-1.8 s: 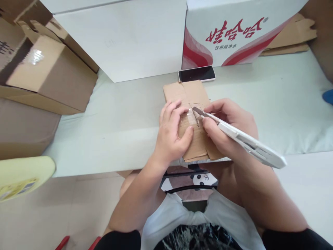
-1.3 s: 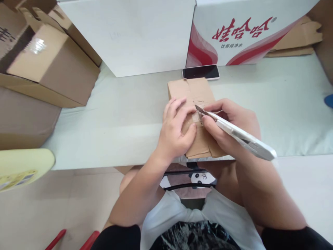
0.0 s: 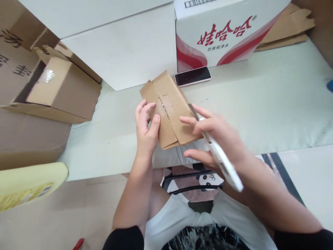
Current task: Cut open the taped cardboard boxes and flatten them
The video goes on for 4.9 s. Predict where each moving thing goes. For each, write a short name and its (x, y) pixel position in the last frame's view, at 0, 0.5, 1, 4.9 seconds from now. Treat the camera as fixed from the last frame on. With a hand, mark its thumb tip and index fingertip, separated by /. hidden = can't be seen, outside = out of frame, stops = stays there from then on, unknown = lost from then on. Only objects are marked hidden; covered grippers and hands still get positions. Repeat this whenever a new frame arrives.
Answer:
white utility knife: (216, 149) (222, 140) (222, 136) (248, 111)
small taped cardboard box: (171, 111) (173, 106) (164, 100) (183, 133)
left hand: (159, 117)/(155, 105) (188, 142)/(166, 106) (134, 121)/(139, 114) unknown
right hand: (184, 149)/(193, 138) (192, 131)/(201, 121) (190, 129)/(203, 114) (230, 109)/(225, 102)

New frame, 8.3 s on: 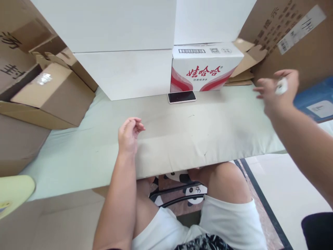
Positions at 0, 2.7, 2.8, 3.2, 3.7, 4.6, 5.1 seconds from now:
left hand: (137, 118)/(140, 122) (159, 136)/(155, 144) stops

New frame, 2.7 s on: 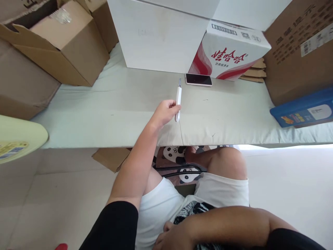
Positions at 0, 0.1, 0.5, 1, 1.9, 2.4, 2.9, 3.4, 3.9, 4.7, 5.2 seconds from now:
white utility knife: (178, 101) (178, 102) (178, 102) (179, 102) (177, 103) (178, 102) (178, 104) (175, 103) (176, 102) (187, 101) (196, 111)
left hand: (179, 106)/(177, 112) (179, 106)/(176, 112) (180, 106)/(176, 112) (180, 107)/(177, 112) (179, 107)/(176, 112) (180, 107)/(177, 113) (180, 108)/(176, 113) (176, 107)/(173, 112) (177, 107)/(174, 112) (186, 109)/(184, 113) (195, 119)/(195, 121)

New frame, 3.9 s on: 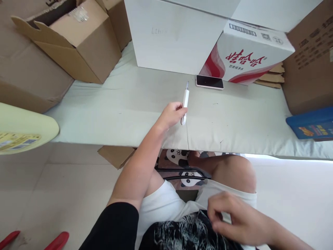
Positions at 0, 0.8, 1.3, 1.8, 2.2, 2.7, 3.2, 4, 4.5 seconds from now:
white utility knife: (185, 104) (197, 104) (206, 115) (222, 180) (209, 169) (214, 166) (207, 167) (308, 98) (278, 114)
small taped cardboard box: (79, 45) (79, 45) (79, 45) (79, 45) (79, 45) (79, 45) (136, 65) (271, 114) (255, 106)
left hand: (186, 110)/(182, 114) (195, 113)/(192, 116) (203, 124)/(204, 125) (232, 190)/(229, 187) (220, 181)/(210, 183) (162, 120)/(162, 118) unknown
right hand: (211, 227)/(219, 233) (182, 189)/(179, 194) (306, 241)/(284, 235) (216, 195)/(212, 186) (209, 190)/(197, 175) (215, 163)/(204, 167) (206, 163)/(198, 168) (279, 92)/(280, 92) (257, 114)/(243, 116)

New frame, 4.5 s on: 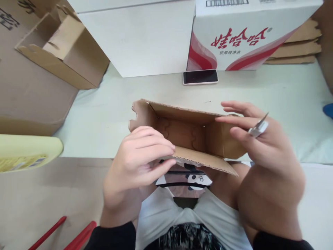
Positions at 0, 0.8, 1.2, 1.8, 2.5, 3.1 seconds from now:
white utility knife: (259, 128) (240, 116) hidden hidden (215, 107) (245, 108)
small taped cardboard box: (185, 135) (179, 131) (181, 127) (182, 133) (176, 114) (203, 115)
left hand: (174, 158)/(173, 159) (150, 142)/(164, 126) (161, 125)/(150, 102) (159, 121)/(162, 116) (116, 111)/(137, 107) (175, 120)/(175, 135)
right hand: (228, 128)/(216, 128) (214, 117)/(209, 111) unknown

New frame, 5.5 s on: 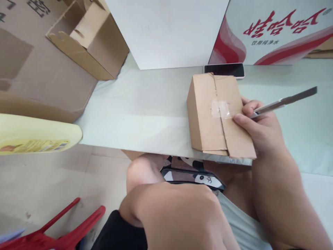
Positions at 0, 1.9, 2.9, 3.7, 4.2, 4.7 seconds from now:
white utility knife: (276, 106) (269, 106) (328, 139) (310, 135) (301, 132) (299, 134)
small taped cardboard box: (220, 115) (220, 115) (233, 124) (230, 121) stops
right hand: (230, 116)/(249, 119) (231, 113)/(246, 119) (265, 116)/(268, 129) (251, 113)/(250, 116) (252, 112)/(247, 113) (252, 112)/(246, 114)

